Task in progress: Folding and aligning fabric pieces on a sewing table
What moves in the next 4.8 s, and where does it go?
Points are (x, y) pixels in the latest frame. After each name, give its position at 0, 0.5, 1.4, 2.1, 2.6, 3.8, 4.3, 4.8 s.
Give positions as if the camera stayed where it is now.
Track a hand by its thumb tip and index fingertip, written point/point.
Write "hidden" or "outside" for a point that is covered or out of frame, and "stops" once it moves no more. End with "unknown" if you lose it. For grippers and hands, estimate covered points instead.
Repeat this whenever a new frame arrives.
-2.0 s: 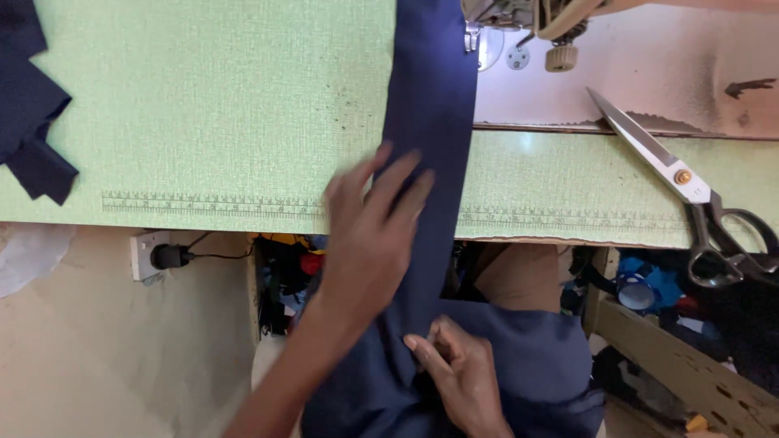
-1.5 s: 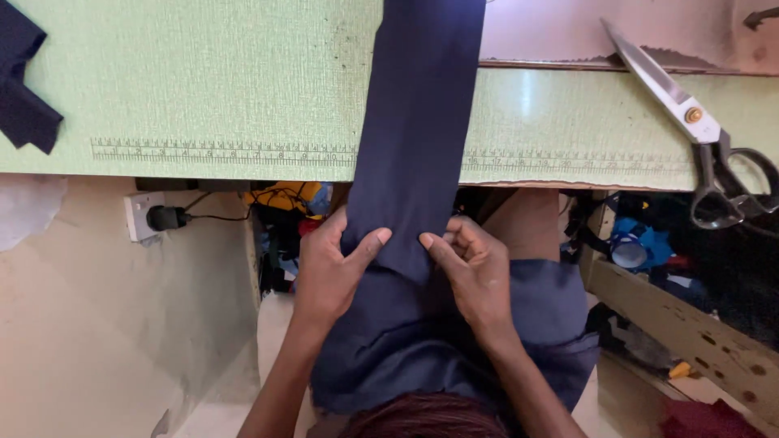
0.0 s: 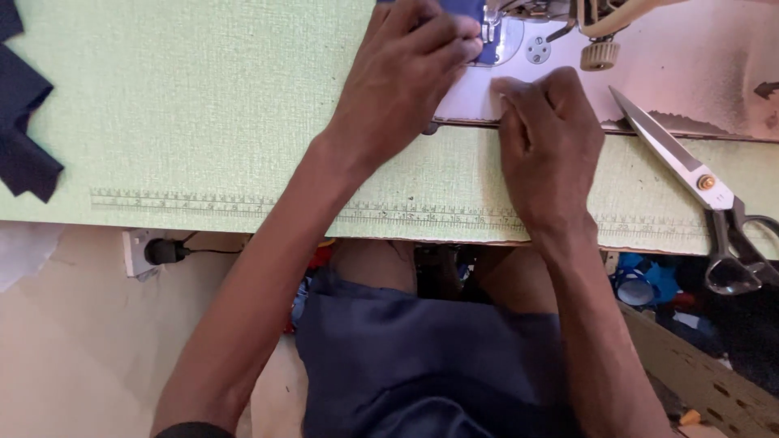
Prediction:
navy fabric strip: hidden hidden (325, 417) (317, 417) outside (393, 407) (387, 412) (288, 315)
left hand: (477, 68)/(478, 49) (251, 326)/(277, 311) (248, 356)/(269, 329) (302, 367)/(302, 367) (279, 400)/(285, 390) outside outside (118, 258)/(98, 269)
right hand: (513, 97)/(502, 82) (396, 339)/(389, 336) (311, 380)/(306, 371) outside (302, 392)/(310, 382) (535, 335)/(542, 334) (525, 336)/(521, 329) outside

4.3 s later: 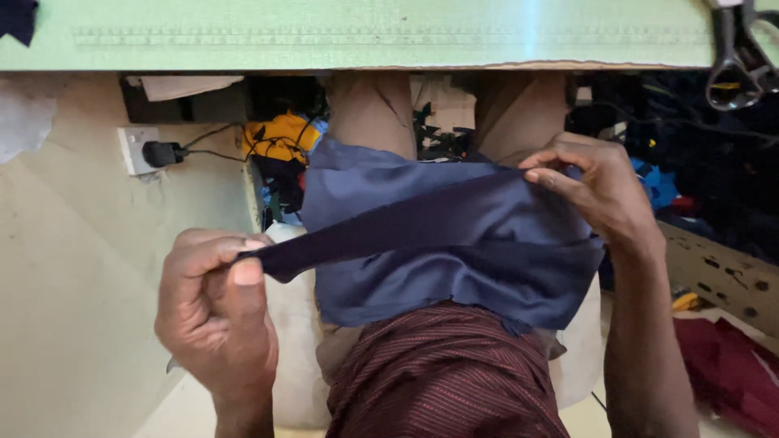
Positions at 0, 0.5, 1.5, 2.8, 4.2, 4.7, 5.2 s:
navy fabric strip: (396, 223) (288, 157) (415, 100) (424, 65) (416, 40) outside outside
left hand: (248, 263)/(245, 255) (120, 138)/(101, 146) outside outside (397, 130)/(383, 127) (432, 37)/(436, 3) (444, 21)/outside
right hand: (526, 173)/(523, 169) (555, 219)/(547, 211) (421, 214)/(451, 231) (420, 196)/(455, 213) (427, 165)/(436, 154) (421, 168)/(434, 164) (448, 56)/(447, 50)

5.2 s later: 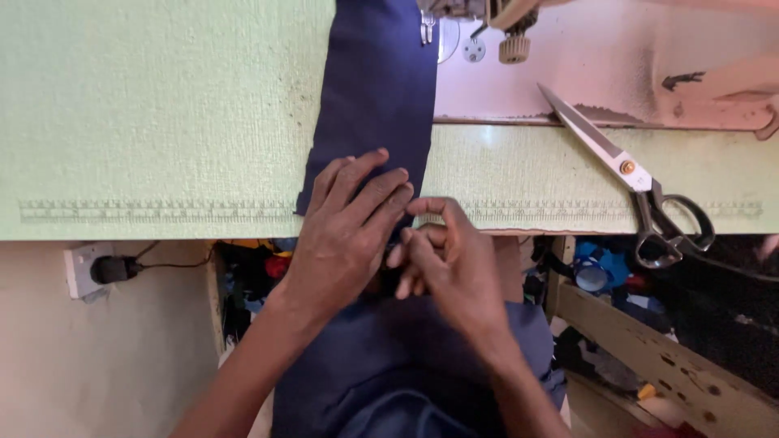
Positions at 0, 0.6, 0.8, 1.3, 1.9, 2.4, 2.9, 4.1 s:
navy fabric strip: (375, 91) (373, 3) outside outside stops
left hand: (401, 213)/(409, 187) (416, 104)/(422, 84) (416, 66)/(421, 48) (312, 320)/(303, 289) (273, 373)/(264, 383) (267, 363)/(254, 355) (254, 386)/(243, 375) (221, 417)/(232, 412)
right hand: (407, 230)/(406, 221) (453, 103)/(431, 76) (451, 102)/(438, 82) (375, 361)/(364, 356) (321, 383)/(318, 364) (298, 394)/(293, 364) (279, 401)/(267, 379) (231, 428)/(232, 428)

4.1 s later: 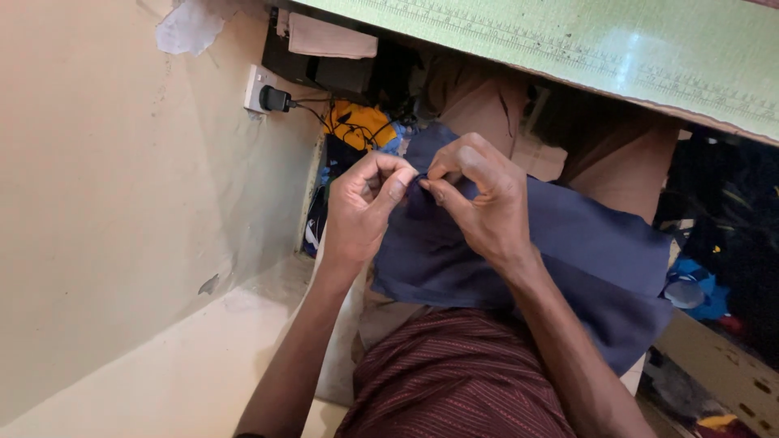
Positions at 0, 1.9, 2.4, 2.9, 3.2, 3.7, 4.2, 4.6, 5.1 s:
navy fabric strip: (456, 249) (516, 146) (551, 116) (556, 110) (560, 95) (588, 52) (596, 5) (571, 41) outside
left hand: (409, 168)/(413, 172) (335, 61)/(312, 58) outside outside outside (596, 12)/outside (523, 120)/(522, 113) (523, 122)/(506, 126) (622, 37)/(650, 18)
right hand: (422, 172)/(427, 167) (698, 229)/(713, 219) (506, 243)/(537, 266) (498, 234)/(529, 254) (513, 213)/(505, 219) (507, 197)/(525, 220) (551, 139)/(569, 159) (535, 168)/(538, 168) (575, 121)/(592, 116)

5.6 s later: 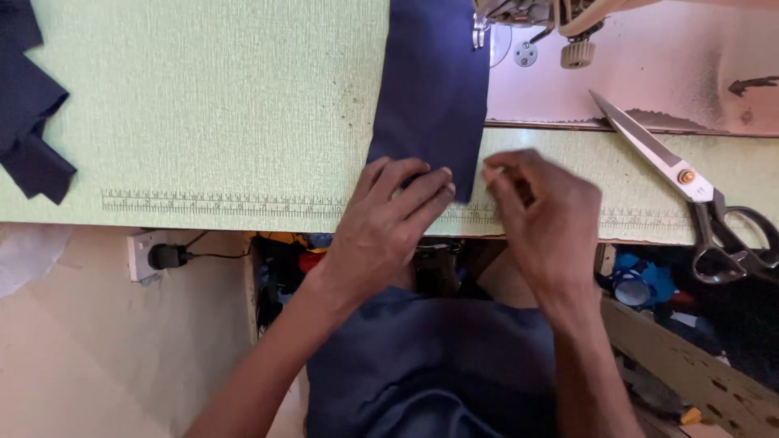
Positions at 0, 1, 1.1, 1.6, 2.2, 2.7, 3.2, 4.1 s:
navy fabric strip: hidden hidden hidden (368, 396) (364, 404) (362, 412) (354, 416) outside
left hand: (431, 204)/(451, 185) (413, 187)/(415, 168) (343, 274)/(356, 258) (309, 368)/(299, 342) (316, 368)/(307, 366) (315, 362)/(310, 338) (296, 366)/(302, 352) (279, 402)/(286, 386)
right hand: (484, 172)/(480, 168) (489, 183)/(479, 178) (466, 259)/(458, 245) (310, 342)/(307, 325) outside (334, 393)/(319, 364) (317, 365)/(316, 351) (357, 400)/(352, 387)

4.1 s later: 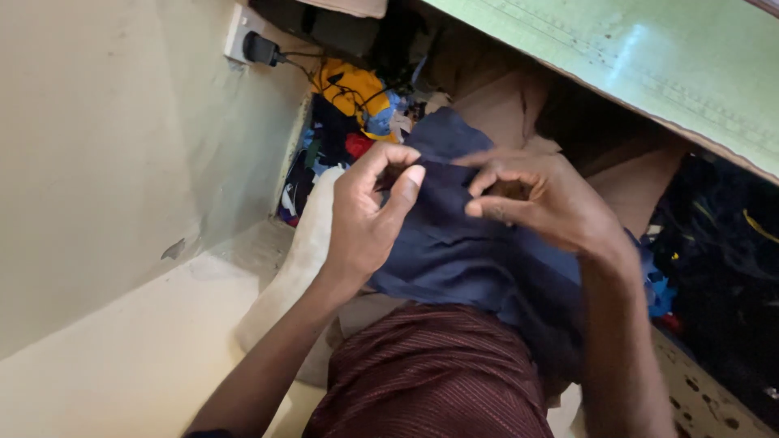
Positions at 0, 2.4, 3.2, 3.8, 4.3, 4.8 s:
navy fabric strip: (469, 243) (589, 99) (568, 100) (614, 29) (592, 73) outside
left hand: (419, 168)/(422, 163) outside outside (538, 126)/(528, 110) (531, 139)/(517, 134) (651, 74)/(705, 48)
right hand: (467, 212)/(467, 199) (502, 225)/(513, 244) (501, 212)/(519, 236) (538, 164)/(548, 175) (537, 189)/(542, 194) (561, 163)/(560, 176)

